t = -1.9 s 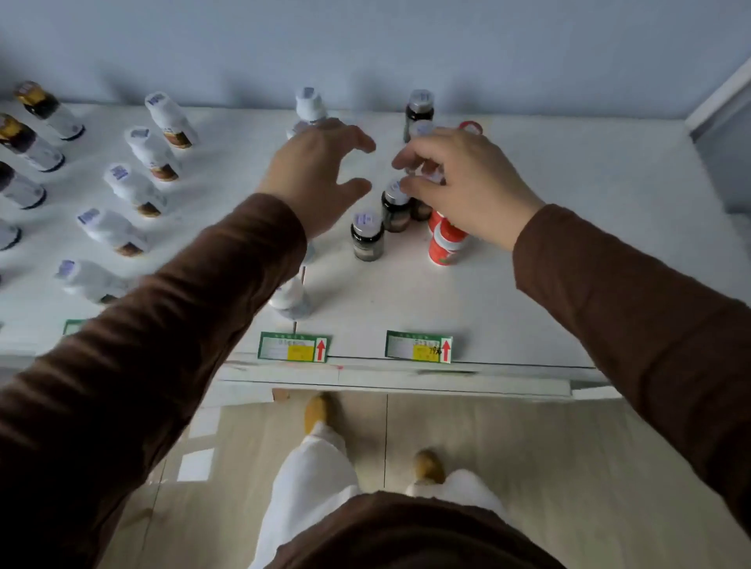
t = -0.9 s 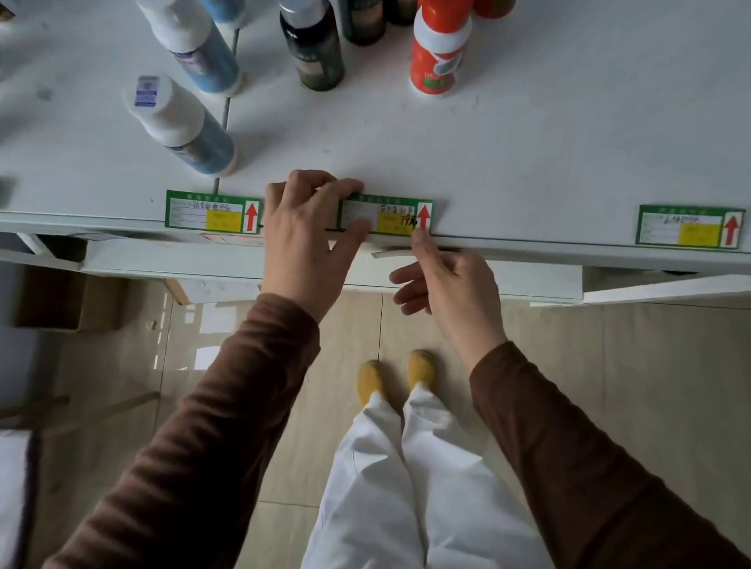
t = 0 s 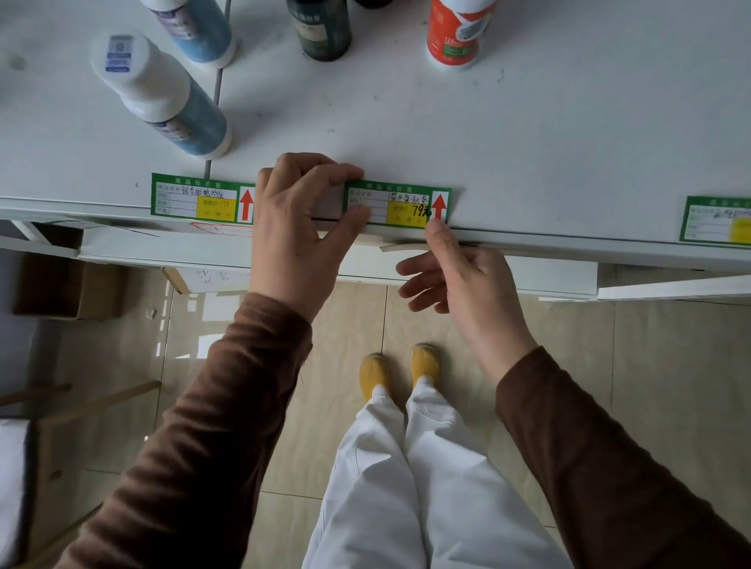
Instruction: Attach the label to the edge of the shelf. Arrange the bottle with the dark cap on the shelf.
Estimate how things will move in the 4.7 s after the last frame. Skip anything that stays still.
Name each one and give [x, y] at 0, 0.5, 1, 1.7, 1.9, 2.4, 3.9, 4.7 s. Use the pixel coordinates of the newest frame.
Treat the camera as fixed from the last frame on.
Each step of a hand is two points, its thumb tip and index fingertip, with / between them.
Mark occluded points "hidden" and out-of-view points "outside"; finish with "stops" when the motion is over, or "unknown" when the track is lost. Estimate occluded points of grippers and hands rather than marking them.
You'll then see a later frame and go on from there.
dark green bottle with silver cap: [319, 26] [319, 26] [321, 7] outside outside [406, 54] [402, 113] [402, 113]
left hand: [361, 206]/[355, 176] [337, 127]/[310, 70] [327, 37]/outside outside outside [382, 113]/[389, 32] outside outside
right hand: [440, 217]/[403, 272] [453, 124]/[500, 168] outside outside outside [400, 7]/outside outside unknown

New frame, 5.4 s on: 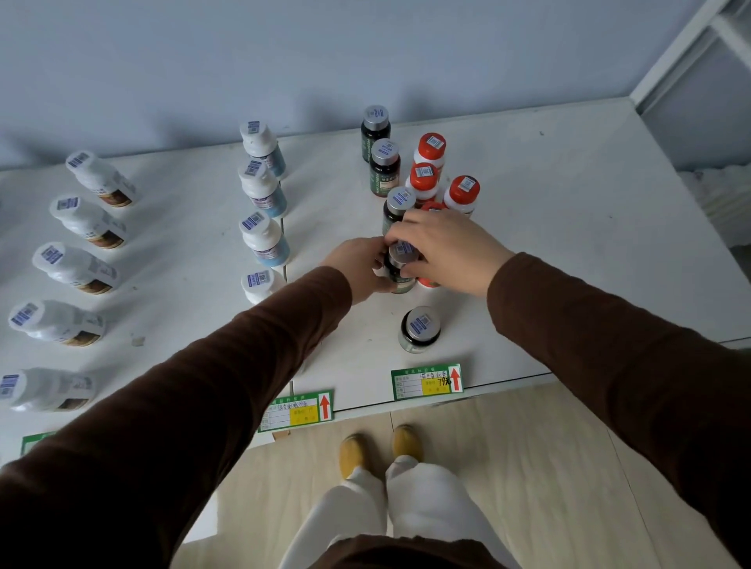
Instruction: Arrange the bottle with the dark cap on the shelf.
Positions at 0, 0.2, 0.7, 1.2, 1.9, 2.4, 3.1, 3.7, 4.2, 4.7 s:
dark green bottle with silver cap: [399, 209] [399, 209] [399, 214] [399, 178] [411, 153] [394, 209] [392, 222] stops
dark green bottle with silver cap: [385, 167] [385, 167] [385, 167] [385, 167] [385, 167] [385, 167] [385, 167] [383, 152] [396, 95] [383, 132]
left hand: [395, 285]/[392, 256] [396, 286]/[393, 257] [389, 230]/[377, 198] [393, 202]/[390, 187] [399, 171]/[414, 166] [367, 220]/[371, 186] [365, 195]/[358, 169] [389, 179]/[371, 165] [372, 104]/[401, 128] [384, 154]/[378, 134]
right hand: [401, 265]/[390, 241] [403, 269]/[391, 243] [402, 196]/[393, 170] [396, 158]/[397, 151] [406, 98]/[402, 100] [393, 204]/[389, 181] [398, 146]/[395, 134] [386, 144]/[378, 133] [386, 28]/[419, 59] [385, 110]/[381, 103]

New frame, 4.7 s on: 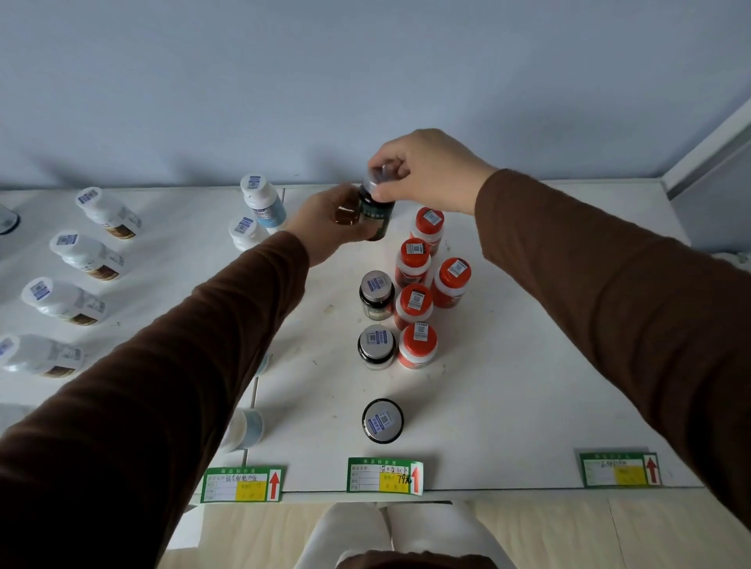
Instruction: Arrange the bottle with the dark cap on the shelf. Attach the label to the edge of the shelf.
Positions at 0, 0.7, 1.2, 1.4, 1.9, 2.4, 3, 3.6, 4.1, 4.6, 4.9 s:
dark green bottle with silver cap: [375, 206] [379, 240] stops
dark green bottle with silver cap: [374, 195] [374, 195] [376, 195] [378, 178] [384, 118] [387, 130] [382, 189] [387, 197] stops
left hand: [374, 229]/[372, 207] [346, 222]/[345, 196] [366, 217]/[359, 198] [369, 209]/[360, 187] [352, 125]/[391, 149] [387, 158]/[382, 141] [347, 205]/[346, 175] [346, 208]/[345, 181] [433, 333]/[434, 283] [604, 482]/[590, 435] [607, 479]/[582, 443]
right hand: [374, 192]/[374, 181] [374, 220]/[372, 197] [381, 193]/[364, 177] [383, 175]/[368, 158] [371, 51]/[405, 84] [382, 105]/[386, 89] [378, 188]/[378, 167] [385, 179]/[385, 159] [502, 320]/[498, 295] [679, 487]/[670, 476] [681, 506]/[662, 521]

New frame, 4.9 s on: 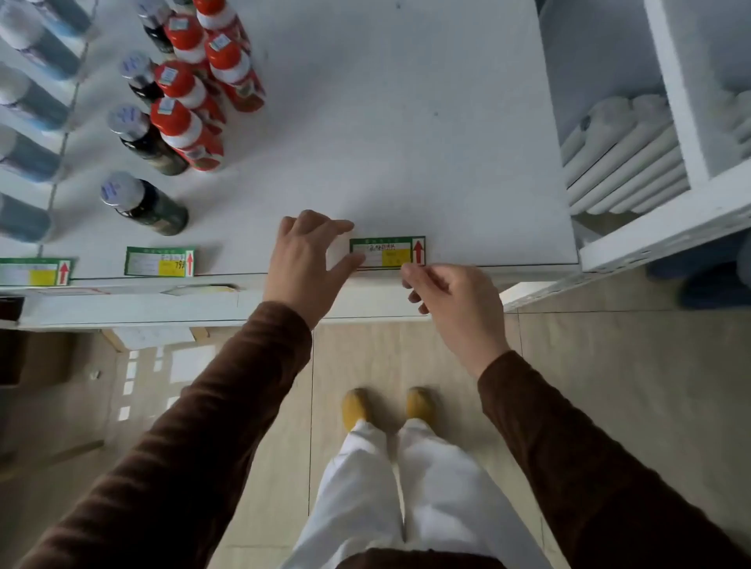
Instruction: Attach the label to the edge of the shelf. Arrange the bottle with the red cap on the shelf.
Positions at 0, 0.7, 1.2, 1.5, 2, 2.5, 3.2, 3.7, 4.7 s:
red and white bottle with red cap: [187, 134] [187, 134] [187, 134] [187, 134] [187, 134] [190, 132] [232, 60] [328, 49] [381, 187]
left hand: [361, 253]/[350, 226] [366, 250]/[354, 237] [365, 252]/[355, 237] [320, 251]/[317, 226] [170, 165]/[145, 135] [167, 142]/[156, 138] [206, 60]/[222, 46] [308, 53]/[339, 41] [320, 158]/[321, 120]
right hand: [407, 263]/[408, 289] [415, 256]/[390, 299] [413, 255]/[390, 305] [385, 235]/[384, 281] [191, 113]/[174, 91] [184, 109]/[155, 103] outside outside [331, 127]/[328, 93]

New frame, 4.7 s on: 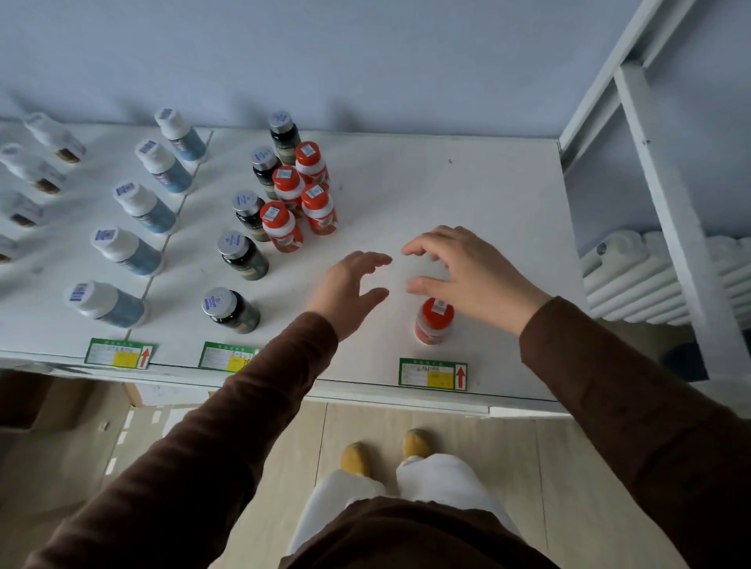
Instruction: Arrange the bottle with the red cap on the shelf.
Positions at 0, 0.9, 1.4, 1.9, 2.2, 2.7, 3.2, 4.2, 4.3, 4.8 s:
red and white bottle with red cap: [319, 209] [325, 211] [405, 194] [431, 210] [432, 235] [436, 263] stops
red and white bottle with red cap: [280, 225] [280, 225] [280, 225] [280, 225] [280, 225] [280, 225] [280, 225] [363, 214] [387, 206] [443, 194]
left hand: [385, 290]/[389, 260] [333, 236]/[310, 212] [374, 200]/[403, 210] [428, 235]/[432, 219] [423, 264]/[426, 231] [404, 262]/[409, 233] [329, 251]/[314, 224] [355, 226]/[357, 218] [371, 217]/[388, 214] [456, 225]/[444, 202]
right hand: [406, 283]/[403, 252] [323, 202]/[313, 186] [388, 140]/[419, 163] [433, 178]/[428, 160] [432, 233]/[424, 209] [435, 266]/[428, 240] [315, 210]/[310, 192] [337, 179]/[360, 180] [367, 167]/[390, 176] [463, 170]/[445, 143]

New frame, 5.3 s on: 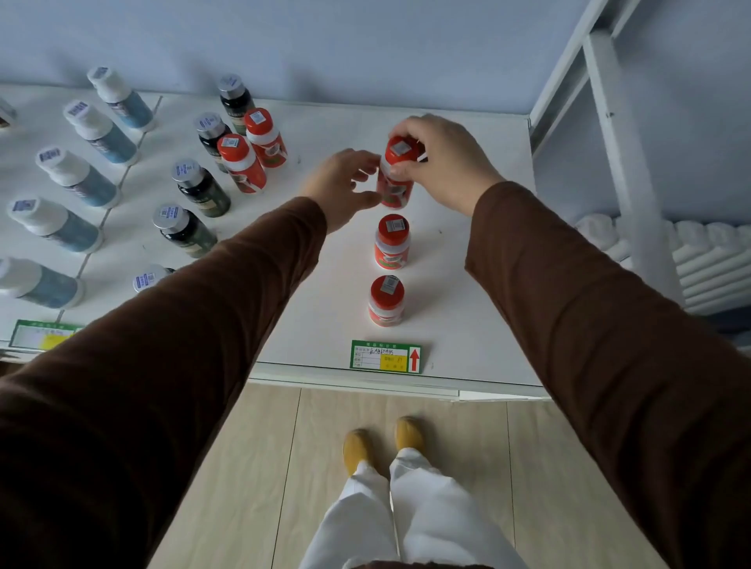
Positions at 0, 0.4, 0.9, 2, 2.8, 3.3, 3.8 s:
red and white bottle with red cap: [398, 171] [403, 190] [402, 197] stops
red and white bottle with red cap: [241, 163] [241, 163] [241, 163] [269, 133] [366, 80] [406, 133] [401, 141]
left hand: [378, 196]/[381, 165] [364, 201]/[364, 175] [308, 195]/[296, 172] [274, 154]/[270, 144] [382, 124]/[366, 100] [373, 156]/[374, 129] [336, 156]/[334, 138]
right hand: [393, 169]/[394, 141] [395, 189]/[398, 164] [323, 147]/[324, 126] [258, 104]/[267, 99] [363, 82]/[364, 49] [406, 145]/[405, 124] [354, 109]/[352, 84]

